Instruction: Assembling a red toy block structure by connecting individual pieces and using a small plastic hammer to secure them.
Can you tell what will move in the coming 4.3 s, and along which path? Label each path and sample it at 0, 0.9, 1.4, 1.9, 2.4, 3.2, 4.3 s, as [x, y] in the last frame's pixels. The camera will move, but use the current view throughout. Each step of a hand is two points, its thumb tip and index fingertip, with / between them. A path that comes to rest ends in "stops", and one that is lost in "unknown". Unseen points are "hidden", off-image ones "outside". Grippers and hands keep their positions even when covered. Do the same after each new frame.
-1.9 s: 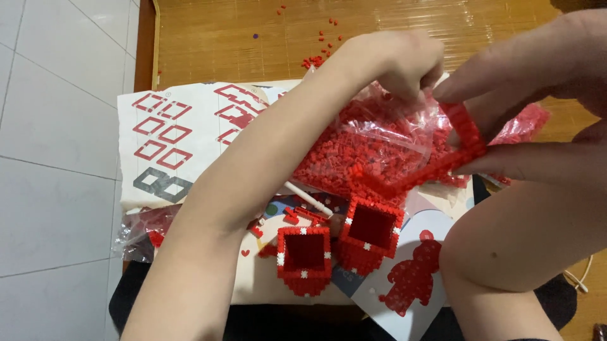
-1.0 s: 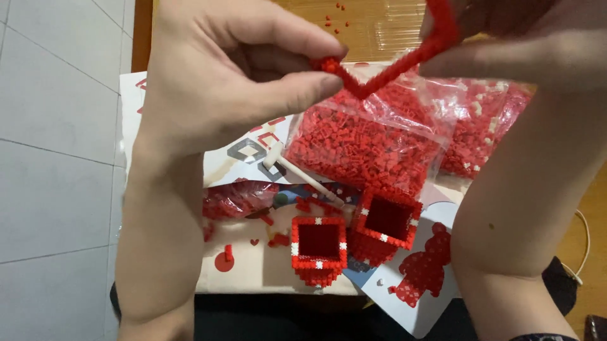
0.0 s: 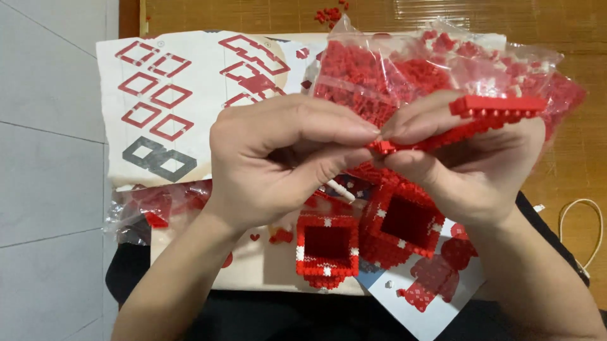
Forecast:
red open square block frame: [465, 123] [469, 116] [466, 120] [477, 117] [476, 111] [471, 113] [452, 115]
small red brick: [378, 147] [388, 142] [390, 143] [387, 138] [383, 143] [383, 142] [359, 127]
left hand: [366, 159]/[367, 137] [369, 155]/[375, 131] [362, 160]/[375, 137] [368, 153]/[375, 127] [366, 150]/[371, 132] [368, 153]/[371, 137] [355, 143]/[323, 127]
right hand: [392, 157]/[402, 137] [405, 157]/[415, 135] [406, 156]/[415, 136] [404, 155]/[418, 134] [401, 159]/[415, 140] [398, 156]/[411, 139] [385, 156]/[401, 135]

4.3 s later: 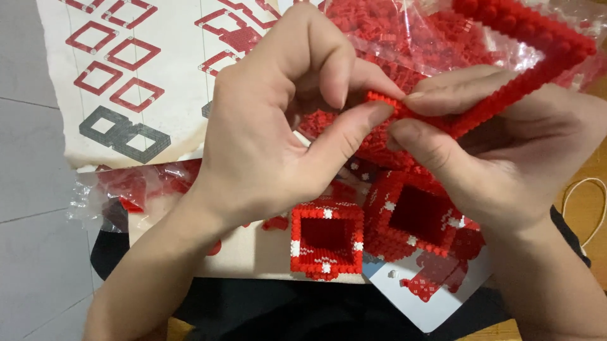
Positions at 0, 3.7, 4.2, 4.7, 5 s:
red open square block frame: [503, 85] [472, 22] [463, 26] [462, 45] [479, 82]
right hand: [401, 134]/[424, 108] [472, 60]/outside [466, 62]/outside [441, 116]/outside [431, 147]/outside

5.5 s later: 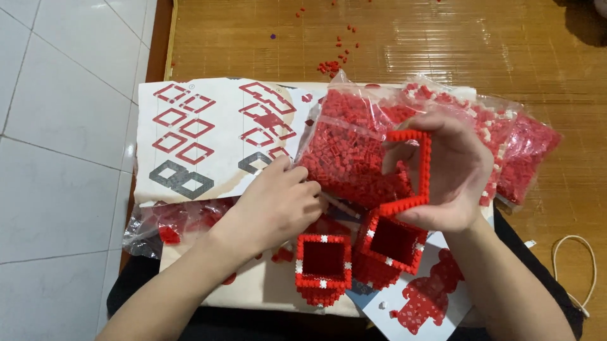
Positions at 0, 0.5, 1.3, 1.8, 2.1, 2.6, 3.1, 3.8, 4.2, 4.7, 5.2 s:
red open square block frame: [418, 170] [394, 183] [394, 151] [378, 162] [373, 169] [374, 168] [359, 232] [339, 263] [338, 264] [334, 261] [330, 265]
small red brick strip: hidden hidden hidden [318, 139] [332, 146] [335, 146] [290, 151] stops
left hand: [312, 205]/[308, 209] [317, 212]/[325, 209] [297, 224]/[313, 218] [320, 154]/[326, 126] [327, 163]/[330, 136] [327, 161]/[332, 138] [309, 168]/[308, 153] [305, 160]/[303, 149] [305, 156]/[302, 146] [303, 158]/[301, 147] [306, 160]/[303, 151]
right hand: [401, 208]/[417, 120] [370, 215]/[392, 142] [367, 186]/[407, 114] [360, 194]/[383, 119] [359, 200]/[381, 132] [359, 197]/[379, 127] [346, 262]/[352, 197] [324, 280]/[331, 222] [320, 276]/[336, 220] [317, 279]/[338, 221] [346, 292]/[309, 214]

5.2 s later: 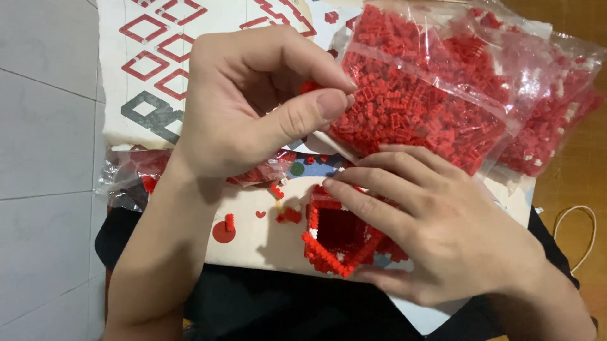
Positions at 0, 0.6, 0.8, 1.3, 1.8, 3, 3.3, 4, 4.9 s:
red open square block frame: [347, 242] [337, 233] [333, 234] [327, 237] [341, 231] [365, 187] [377, 154] [432, 142] [437, 167]
small red brick strip: [310, 88] [308, 87] [307, 86] [312, 86] hidden [372, 138] [397, 114] [384, 116] [402, 137]
left hand: [338, 107]/[337, 92] [335, 107]/[337, 92] [336, 105]/[335, 89] [341, 105]/[340, 88] [346, 182]/[349, 155] [359, 155]/[353, 129] [379, 133]/[376, 113] [380, 138]/[387, 101] [393, 140]/[405, 118]
right hand: [362, 273]/[328, 180] [323, 242]/[332, 186] [325, 249]/[330, 190] [327, 254]/[302, 211] [344, 271]/[382, 177] [386, 190]/[422, 145] [397, 189]/[440, 102] [440, 145]/[456, 120] [447, 144]/[457, 132]

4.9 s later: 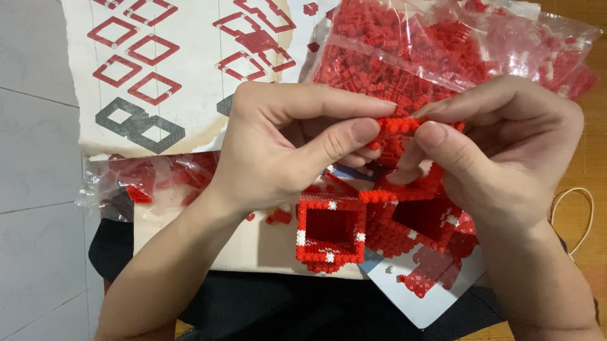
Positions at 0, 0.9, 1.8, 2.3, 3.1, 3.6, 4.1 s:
red open square block frame: [417, 161] [422, 135] [451, 110] [450, 113] [448, 112] [450, 114] [427, 160]
small red brick strip: [379, 133] [364, 136] [377, 128] [376, 139] [375, 135] [376, 130] [356, 141]
left hand: [371, 137]/[382, 113] [361, 154]/[383, 131] [363, 142]/[373, 103] [361, 152]/[382, 128] [360, 151]/[379, 121] [356, 143]/[385, 106] [352, 170]/[368, 124]
right hand: [428, 136]/[438, 123] [444, 105]/[441, 98] [409, 156]/[479, 63] [414, 161]/[485, 59] [408, 160]/[475, 60] [411, 158]/[487, 55] [390, 212]/[466, 102]

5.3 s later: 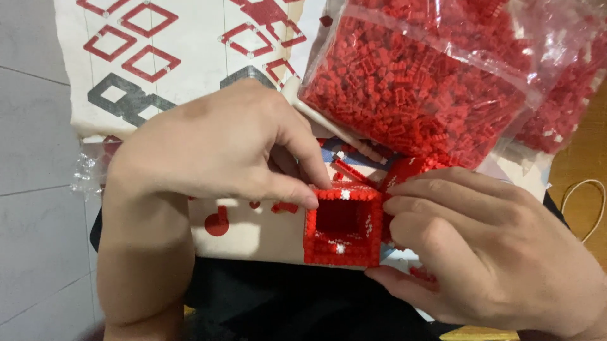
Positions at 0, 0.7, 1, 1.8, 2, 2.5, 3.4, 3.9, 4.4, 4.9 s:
left hand: [304, 204]/[318, 186] [303, 194]/[319, 180] [299, 197]/[321, 184] [292, 232]/[309, 213] [298, 242]/[295, 231] [298, 247]/[298, 239] [279, 240]/[339, 182] [303, 178]/[320, 147] [311, 185]/[328, 155] [338, 193]/[351, 189]
right hand: [377, 258]/[404, 230] [374, 251]/[396, 215] [369, 256]/[398, 218] [395, 243]/[386, 186] [410, 225]/[390, 179] [365, 269]/[377, 209] [366, 274]/[370, 199] [367, 264]/[371, 197] [368, 258]/[373, 189] [369, 261]/[383, 177]

